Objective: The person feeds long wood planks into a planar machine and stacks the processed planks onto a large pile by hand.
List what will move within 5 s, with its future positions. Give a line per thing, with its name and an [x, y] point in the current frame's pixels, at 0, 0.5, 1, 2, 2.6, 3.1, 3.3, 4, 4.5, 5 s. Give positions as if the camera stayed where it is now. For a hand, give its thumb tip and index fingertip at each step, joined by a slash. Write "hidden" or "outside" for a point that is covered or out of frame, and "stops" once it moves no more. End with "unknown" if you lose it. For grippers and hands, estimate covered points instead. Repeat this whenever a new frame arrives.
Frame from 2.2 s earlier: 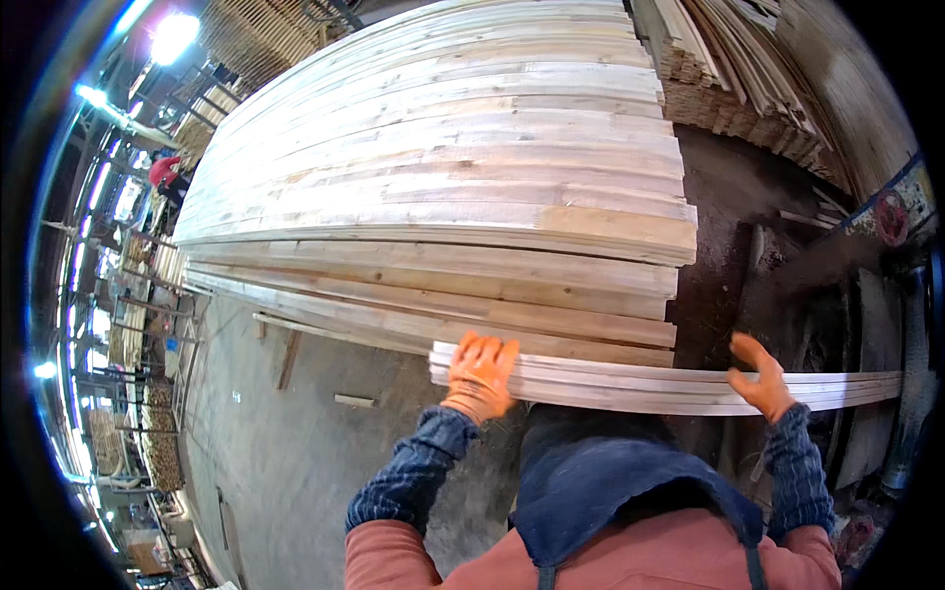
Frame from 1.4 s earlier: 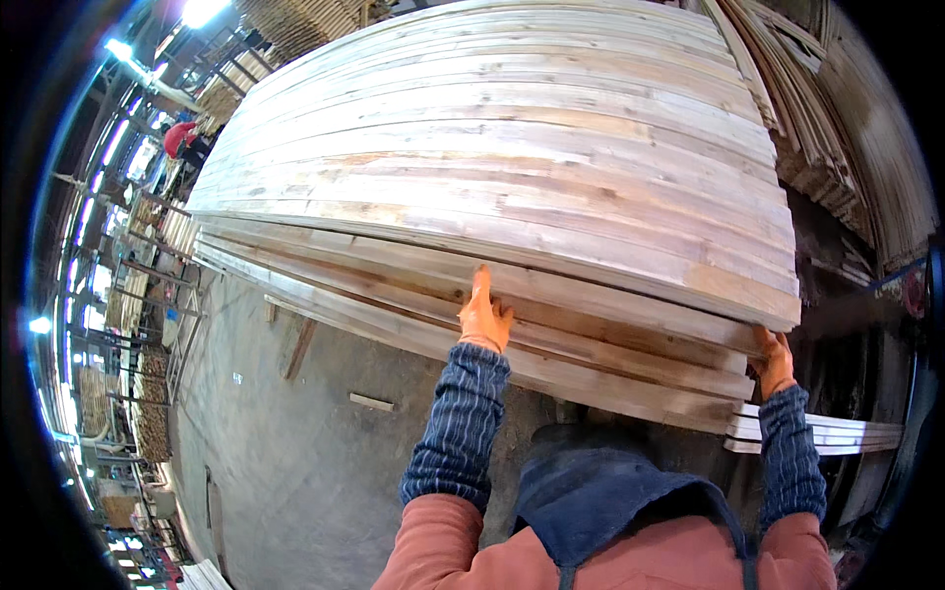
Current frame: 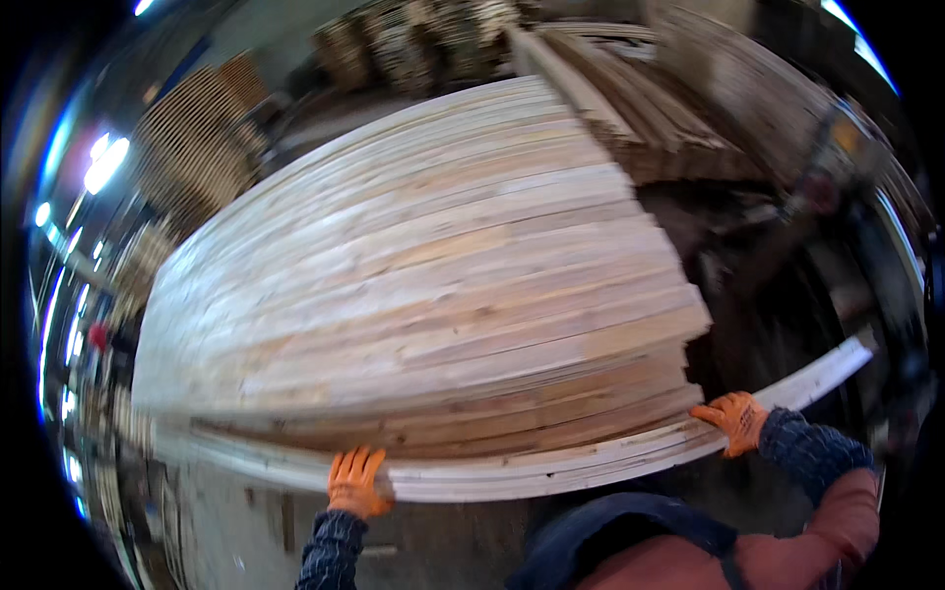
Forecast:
bundle of long wood planks: [495, 478] [725, 439] [786, 407] [733, 456] [729, 470] [752, 445] [752, 445] [752, 445] [752, 445] hidden
bundle of long wood planks: hidden hidden hidden hidden [444, 484] [436, 485] [441, 481] [422, 478] [431, 479] [383, 479]
left hand: [394, 498]/[381, 452] [490, 496]/[491, 465] [644, 484]/[644, 437] [623, 503]/[610, 455] [620, 505]/[610, 460] [442, 491]/[421, 498] [419, 482]/[434, 471] [402, 490]/[396, 488] [402, 473]/[423, 458] [417, 464]/[434, 452]
right hand: [723, 453]/[695, 410] [757, 435]/[752, 388] [718, 440]/[698, 405] [736, 451]/[712, 417] [717, 414]/[709, 383] [683, 422]/[674, 412] [690, 425]/[678, 404] [685, 407]/[683, 401] [704, 411]/[696, 403] [567, 431]/[552, 392]

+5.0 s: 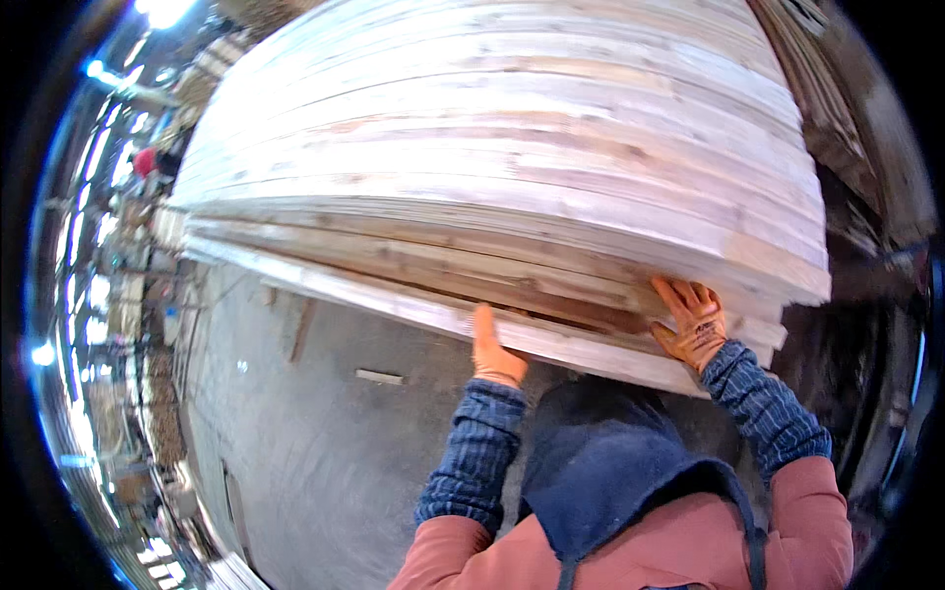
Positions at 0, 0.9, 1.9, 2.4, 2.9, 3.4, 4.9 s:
bundle of long wood planks: [443, 314] [365, 325] [394, 332] [727, 390] [841, 427] [848, 428] [780, 488]
left hand: [480, 306]/[502, 298] [452, 325]/[497, 291] [377, 313]/[426, 282] [483, 359]/[533, 319] [584, 372]/[592, 356] [720, 432]/[714, 422] [651, 440]/[666, 384]
right hand: [660, 330]/[662, 279] [663, 399]/[649, 350] [714, 419]/[696, 346] [797, 410]/[797, 376] [825, 424]/[829, 384] [813, 423]/[820, 376] [783, 394]/[787, 366]

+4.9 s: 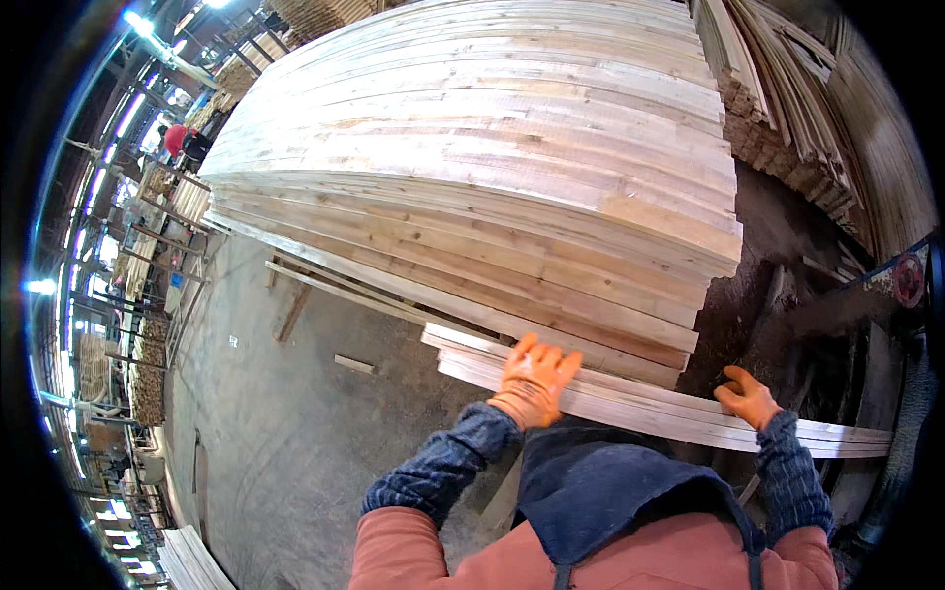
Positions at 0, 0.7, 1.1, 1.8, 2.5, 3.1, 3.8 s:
bundle of long wood planks: [635, 406] [629, 292] [629, 292] hidden hidden hidden hidden
bundle of long wood planks: [421, 292] [410, 285] [393, 286] [345, 266] [547, 341] [656, 379] [659, 372]
left hand: [564, 413]/[580, 355] [425, 291]/[442, 301] [420, 304]/[439, 309] [491, 341]/[514, 344] [391, 313]/[422, 299] [437, 311]/[434, 290] [586, 394]/[597, 349]
right hand: [721, 392]/[731, 369] [685, 374]/[682, 379] [667, 404]/[667, 398] [413, 320]/[432, 305] [696, 430]/[696, 366] [729, 425]/[730, 367] [747, 445]/[755, 386]

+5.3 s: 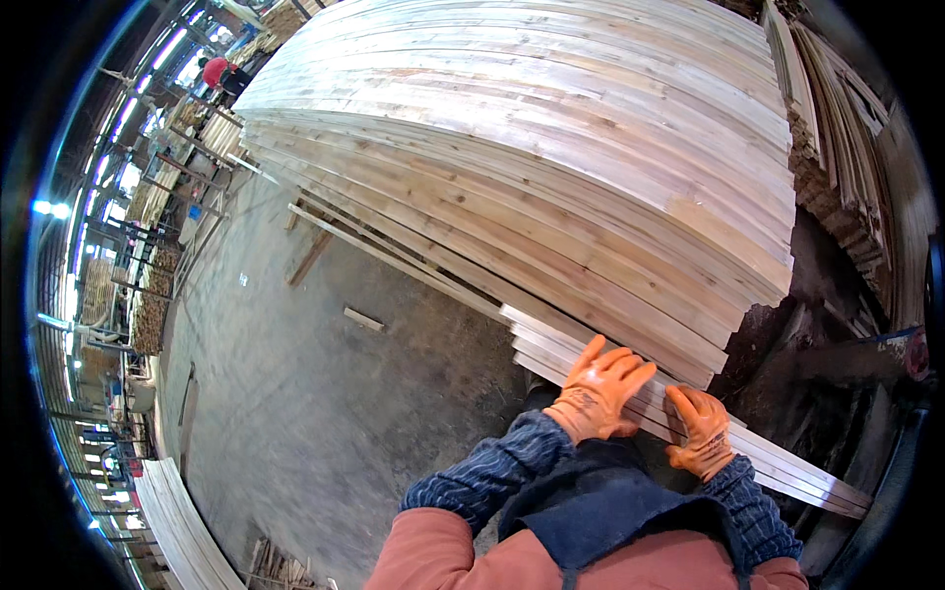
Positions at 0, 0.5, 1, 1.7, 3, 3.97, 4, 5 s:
bundle of long wood planks: [657, 406] [736, 440] [786, 449] hidden hidden hidden hidden hidden
single long wood plank: hidden hidden hidden [388, 287] [541, 328] [505, 324] [504, 323] [446, 259]
bundle of long wood planks: hidden hidden hidden hidden [596, 280] [596, 280] [596, 280] [467, 223]
left hand: [633, 419]/[651, 364] [463, 326]/[457, 338] [459, 276]/[470, 274] [426, 291]/[432, 282] [481, 277]/[490, 309] [469, 273]/[483, 288] [465, 274]/[479, 289] [461, 239]/[474, 255]
right hand: [674, 449]/[672, 392] [699, 459]/[725, 397] [711, 481]/[754, 464] [747, 467]/[736, 478] [741, 430]/[745, 422] [684, 407]/[686, 403] [680, 403]/[682, 399] [734, 366]/[730, 366]

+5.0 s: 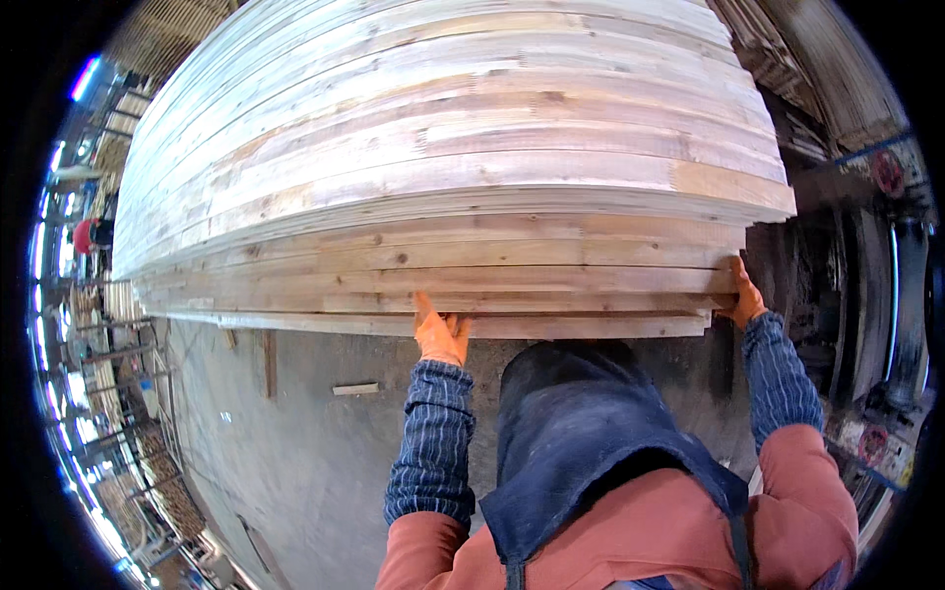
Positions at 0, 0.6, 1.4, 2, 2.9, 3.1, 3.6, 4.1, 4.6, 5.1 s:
bundle of long wood planks: [428, 295] [434, 298] [485, 286] [514, 279] [398, 313] [344, 336] [282, 353] [504, 333] [823, 329] [841, 351]
left hand: [415, 292]/[433, 294] [425, 299]/[444, 303] [452, 296]/[450, 297] [482, 270]/[491, 277] [461, 287]/[480, 271] [532, 302]/[540, 281] [434, 356]/[408, 318] [378, 350]/[378, 303] [582, 359]/[587, 298] [648, 376]/[667, 322]
right hand: [735, 263]/[726, 259] [715, 299]/[726, 267] [721, 250]/[724, 266] [710, 278]/[715, 267] [726, 290]/[719, 285] [555, 314]/[522, 270] [557, 344]/[530, 291] [757, 373]/[750, 319] [794, 332]/[804, 279] [777, 339]/[771, 297]

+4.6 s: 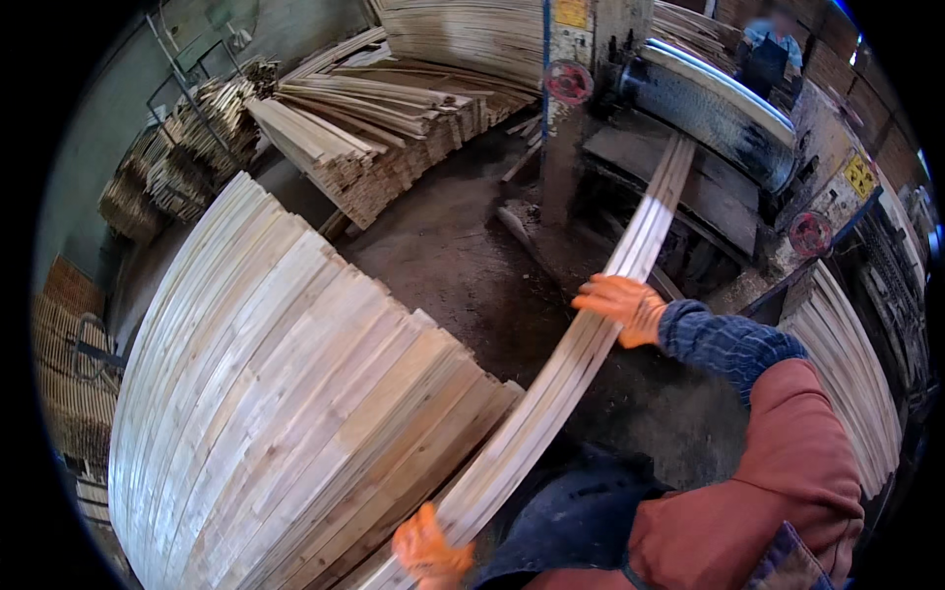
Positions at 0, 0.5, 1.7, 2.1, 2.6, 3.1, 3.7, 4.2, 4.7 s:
bundle of long wood planks: [546, 406] [616, 363] [514, 500] [472, 541] stops
bundle of long wood planks: hidden hidden [404, 544] [374, 574] [349, 589] outside [385, 587] [572, 454] [562, 385]
left hand: [470, 540]/[428, 509] [523, 512]/[487, 477] [491, 570]/[451, 544] [501, 569]/[453, 554] [357, 586]/[365, 566] [401, 562]/[410, 535] outside/[341, 586] outside [405, 566]/[376, 553]
right hand: [623, 332]/[576, 300] [621, 350]/[570, 345] [553, 376]/[557, 368] [525, 387]/[534, 388] [543, 361]/[547, 362] [410, 540]/[404, 525] [487, 532]/[455, 514] [572, 488]/[506, 473] [620, 342]/[564, 326]

